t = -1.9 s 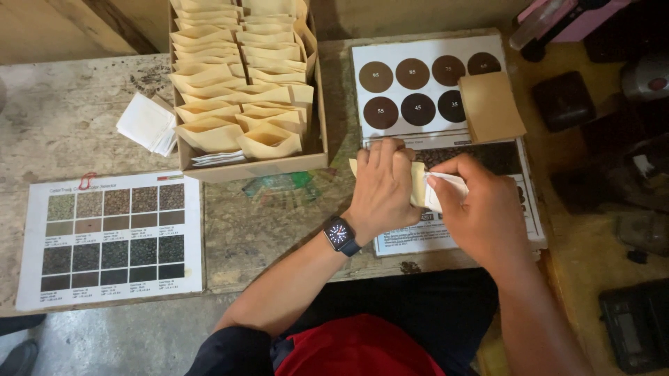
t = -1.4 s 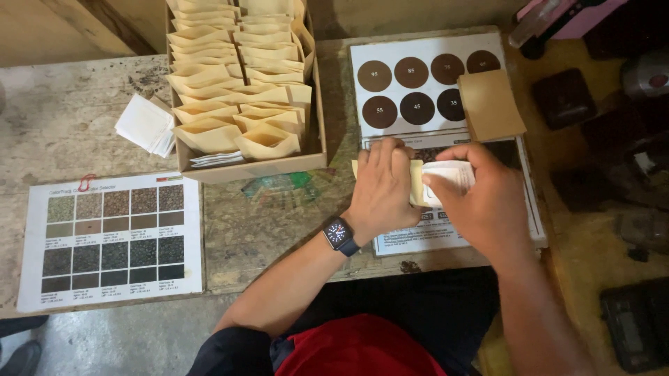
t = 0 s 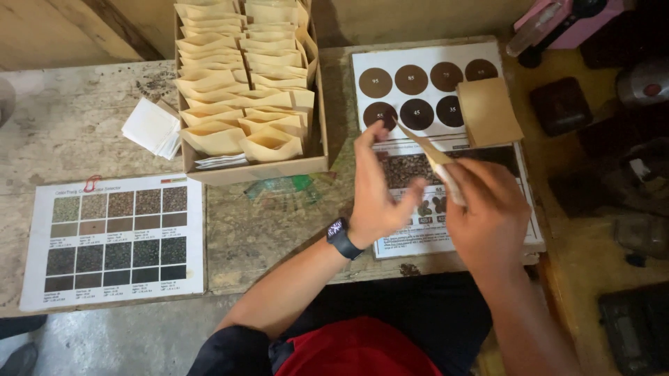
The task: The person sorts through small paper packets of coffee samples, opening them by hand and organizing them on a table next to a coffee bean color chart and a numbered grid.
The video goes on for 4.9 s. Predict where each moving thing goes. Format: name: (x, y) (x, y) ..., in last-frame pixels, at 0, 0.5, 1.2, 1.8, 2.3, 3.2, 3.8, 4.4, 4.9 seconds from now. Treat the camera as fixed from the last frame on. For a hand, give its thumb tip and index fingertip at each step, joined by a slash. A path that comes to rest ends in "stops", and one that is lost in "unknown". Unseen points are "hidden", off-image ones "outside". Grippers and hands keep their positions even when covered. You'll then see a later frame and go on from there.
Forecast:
tan paper packet: (426, 149) (386, 170) (414, 175) (426, 173) (419, 168) (432, 180) (419, 189) (349, 136) (305, 100)
white filter sachet: (452, 185) (393, 216) (421, 203) (439, 199) (440, 199) (433, 194) (428, 190) hidden hidden
left hand: (423, 179)/(382, 124) (386, 160)/(406, 155) (394, 148)/(425, 170) (436, 199)/(418, 207) (429, 201)/(419, 210) (430, 207)/(414, 219) (413, 209)/(398, 224) (221, 158)/(226, 146) (209, 171)/(217, 164)
right hand: (452, 176)/(450, 168) (406, 210)/(395, 201) (429, 206)/(421, 198) (446, 207)/(439, 211) (447, 214)/(441, 217) (457, 204)/(440, 195) (440, 212)/(439, 187) (365, 139)/(374, 115) (313, 111)/(320, 89)

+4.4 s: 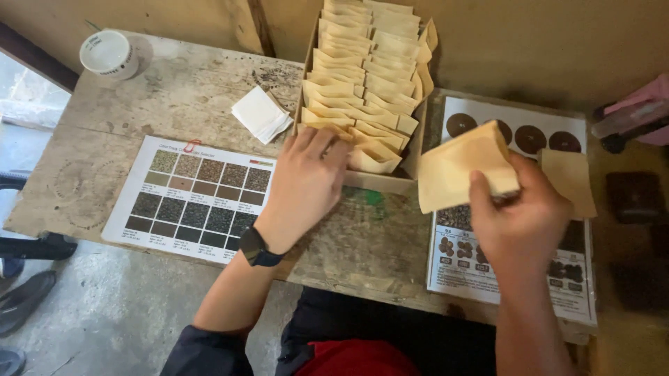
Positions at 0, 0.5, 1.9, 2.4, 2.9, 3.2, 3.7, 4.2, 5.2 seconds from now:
tan paper packet: (465, 167) (425, 125) (420, 148) stops
white filter sachet: hidden hidden (327, 146) (398, 205) (512, 256) (546, 261) (553, 262) (552, 261) (557, 264)
tan paper packet: hidden hidden hidden hidden hidden hidden (580, 180) (574, 174) (528, 223)
left hand: (339, 154)/(347, 145) (312, 162)/(320, 158) (312, 134)/(312, 134) (387, 194)/(395, 185) (477, 250)/(484, 247) (507, 241)/(501, 242) (584, 214)/(573, 192) (558, 192)/(552, 188) (522, 253)/(526, 252)
right hand: (479, 174)/(493, 155) (427, 136)/(440, 119) unknown

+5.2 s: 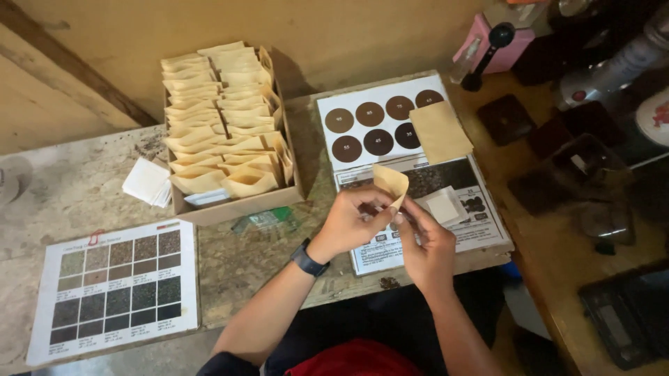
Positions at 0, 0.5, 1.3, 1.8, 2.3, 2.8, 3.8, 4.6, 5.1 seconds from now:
tan paper packet: (391, 184) (375, 183) (377, 187) (377, 187) (375, 188) (362, 187) (392, 228) (397, 234) (404, 235)
left hand: (396, 212)/(398, 209) (391, 207)/(389, 203) (398, 216)/(391, 207) (399, 218)/(390, 208) (396, 216)/(392, 214) (390, 212)/(384, 219) (383, 230)/(400, 197) (392, 216)/(409, 197) (393, 216)/(408, 196)
right hand: (400, 219)/(402, 199) (386, 225)/(391, 204) (393, 229)/(390, 208) (395, 228)/(389, 207) (400, 231)/(393, 214) (402, 224)/(388, 215) (410, 239)/(408, 251) (417, 244)/(408, 262) (431, 254)/(416, 263)

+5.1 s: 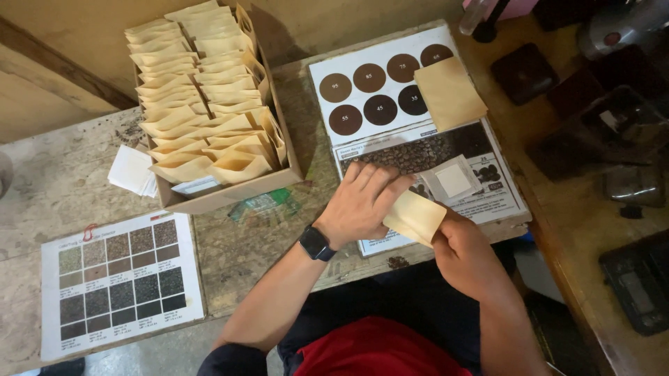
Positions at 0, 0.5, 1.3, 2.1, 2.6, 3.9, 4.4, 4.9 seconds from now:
white filter sachet: (452, 180) (452, 180) (452, 180) (449, 176) (459, 181) (410, 200) stops
tan paper packet: (412, 216) (415, 213) (403, 208) (395, 198) (394, 187) (393, 198) stops
left hand: (399, 197)/(415, 174) (407, 202)/(417, 173) (402, 209)/(403, 178) (400, 201)/(391, 168) (389, 203)/(383, 165) (399, 202)/(387, 176) stops
right hand: (441, 233)/(425, 243) (441, 229)/(421, 235) (447, 211)/(441, 205) (435, 184)/(462, 168) (457, 184)/(476, 171) (393, 198)/(392, 190) (400, 193)/(393, 191) (391, 192)/(388, 186)

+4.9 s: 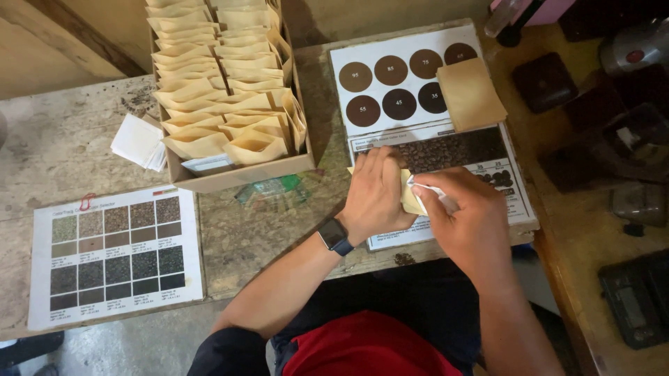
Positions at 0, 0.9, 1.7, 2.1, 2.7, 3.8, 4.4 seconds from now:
white filter sachet: (432, 194) (423, 198) (436, 193) (432, 198) (426, 196) (422, 200) (419, 201)
tan paper packet: (409, 193) (408, 191) (405, 190) (405, 189) (401, 186) (392, 185) (392, 173)
left hand: (419, 196)/(402, 171) (415, 198)/(400, 170) (416, 189)/(399, 171) (418, 183)/(397, 173) (413, 182)/(395, 175) (402, 173)/(374, 166) (412, 166)/(384, 154)

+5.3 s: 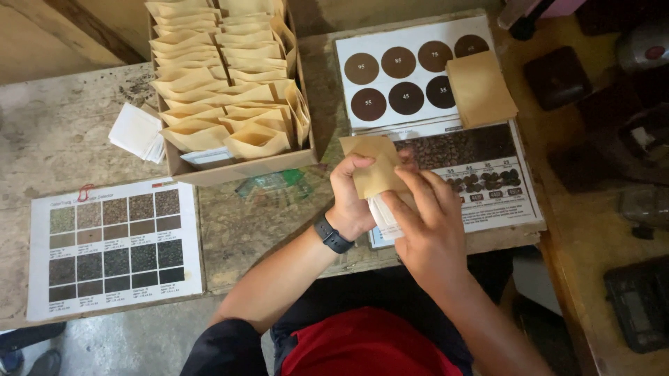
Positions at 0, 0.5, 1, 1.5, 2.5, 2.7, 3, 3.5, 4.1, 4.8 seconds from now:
white filter sachet: (386, 213) (424, 187) (435, 188) (435, 190) hidden hidden hidden hidden hidden hidden
tan paper packet: (373, 167) (408, 160) (411, 158) (407, 166) (395, 171) (374, 183) (383, 140) (296, 80) (286, 80) (269, 97)
left hand: (373, 158)/(389, 147) (385, 146)/(408, 162) (427, 190)/(415, 200) (432, 201)/(419, 211) (405, 226)/(395, 232) (346, 223)/(354, 224) (272, 132)/(281, 120) (282, 153)/(278, 124) (280, 155)/(268, 125) (181, 159)/(178, 158)
right hand: (411, 209)/(388, 194) (428, 192)/(420, 193) (445, 199)/(446, 219) (436, 196)/(429, 189) (435, 243)/(429, 216) (389, 220)/(439, 231) (388, 152)/(430, 180) (312, 81)/(324, 96) (293, 101)/(309, 106) (263, 103)/(279, 83)

